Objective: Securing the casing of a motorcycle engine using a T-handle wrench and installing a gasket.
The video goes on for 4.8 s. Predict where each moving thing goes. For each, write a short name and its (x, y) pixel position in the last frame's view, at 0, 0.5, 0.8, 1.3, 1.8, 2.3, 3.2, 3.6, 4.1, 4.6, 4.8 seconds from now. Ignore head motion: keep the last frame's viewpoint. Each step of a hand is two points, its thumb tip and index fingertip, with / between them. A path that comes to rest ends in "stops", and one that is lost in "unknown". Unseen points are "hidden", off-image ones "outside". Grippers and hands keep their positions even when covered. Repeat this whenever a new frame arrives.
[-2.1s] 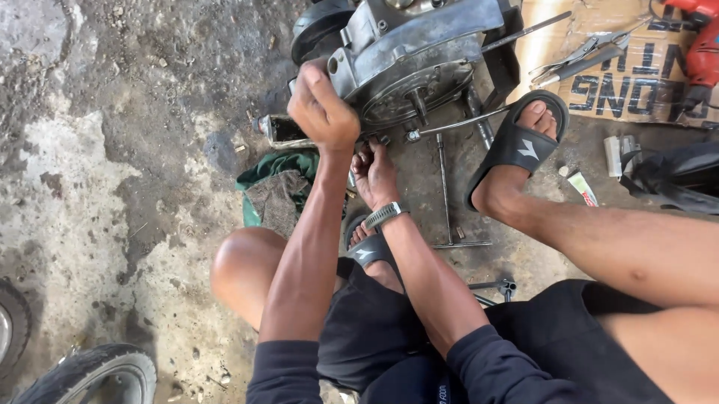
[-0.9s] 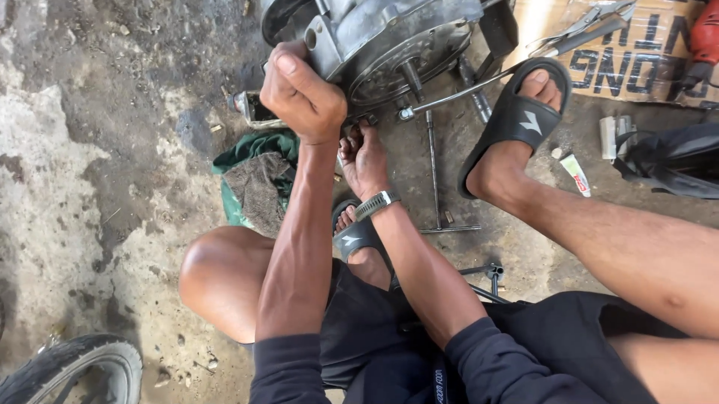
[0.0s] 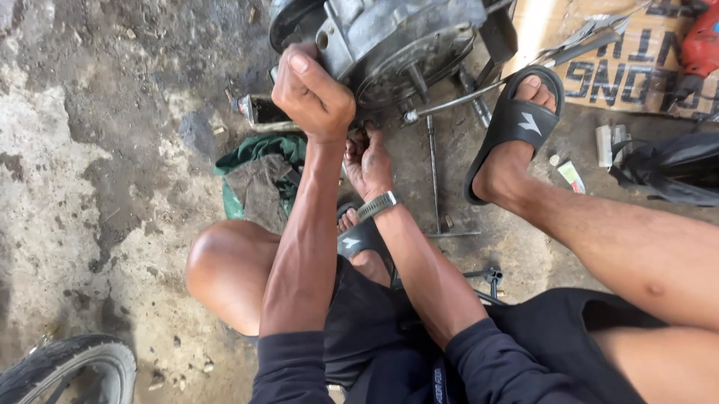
grey metal motorcycle engine casing: (393, 37) (384, 31) (392, 32) (395, 34) (400, 35) (399, 44) (400, 42) (395, 54) (400, 44) stops
left hand: (296, 58)/(327, 54) (292, 56)/(322, 50) (301, 61)/(331, 62) (304, 65)/(329, 59) (308, 62)/(333, 61) (308, 72)/(335, 67) (307, 69)/(334, 60) (301, 73)/(330, 72) (312, 67)/(337, 62) (309, 75)/(335, 77) (306, 66)/(333, 61)
right hand: (364, 123)/(364, 136) (362, 124)/(362, 138) (365, 126)/(366, 140) (369, 129)/(368, 143) (371, 129)/(372, 142) (374, 130)/(372, 148) (376, 131)/(373, 150) (373, 135)/(371, 152) (378, 131)/(376, 150) stops

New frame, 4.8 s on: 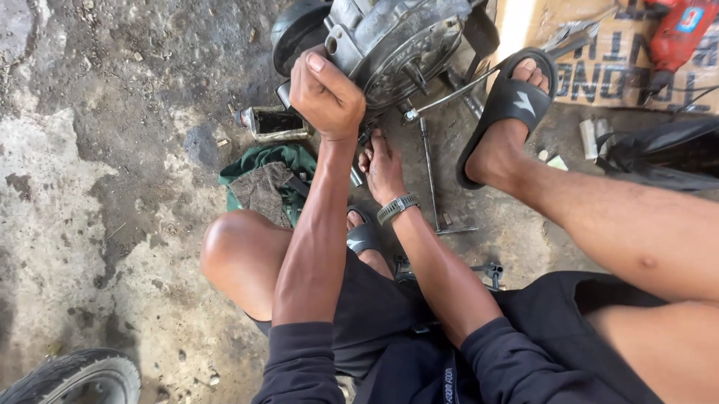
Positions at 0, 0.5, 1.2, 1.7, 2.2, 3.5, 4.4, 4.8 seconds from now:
grey metal motorcycle engine casing: (393, 39) (398, 43) (390, 38) (391, 35) (396, 34) (394, 43) (398, 25) (390, 33)
left hand: (316, 59)/(338, 58) (324, 63)/(344, 63) (323, 58)/(344, 58) (323, 52)/(343, 51) outside/(342, 2) outside outside outside
right hand: (374, 129)/(374, 148) (378, 130)/(380, 152) (378, 130)/(378, 150) (378, 131)/(380, 147) (380, 127)/(380, 150) (380, 124)/(378, 147) (382, 121)/(379, 144) (421, 126)/(409, 141)

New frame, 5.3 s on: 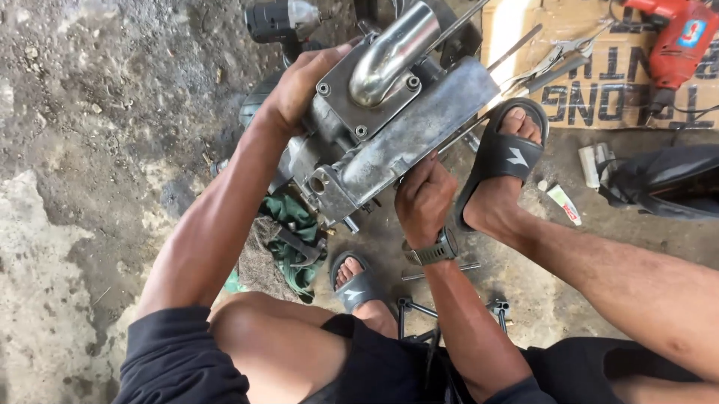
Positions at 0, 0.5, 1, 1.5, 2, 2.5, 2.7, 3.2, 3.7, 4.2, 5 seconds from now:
left hand: (346, 50)/(374, 66) (350, 38)/(364, 75) (346, 35)/(370, 64) (359, 30)/(372, 62) (327, 63)/(346, 89) (343, 53)/(366, 81) (339, 56)/(359, 82) (340, 63)/(371, 75) (340, 55)/(348, 62) (335, 62)/(352, 86) (320, 63)/(332, 93)
right hand: (431, 156)/(420, 189) (429, 152)/(421, 188) (431, 148)/(422, 193) (425, 154)/(426, 186) (418, 197)/(400, 212) (369, 213)/(367, 234) (371, 210)/(372, 233) (373, 209)/(375, 233) (369, 215)/(374, 228) (376, 211)/(369, 230) (374, 216)/(378, 235)

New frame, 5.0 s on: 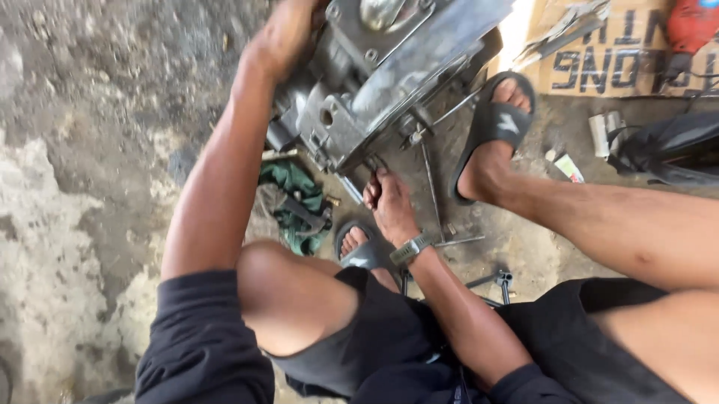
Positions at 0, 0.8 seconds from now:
left hand: outside/(336, 33) (321, 14)/(341, 30)

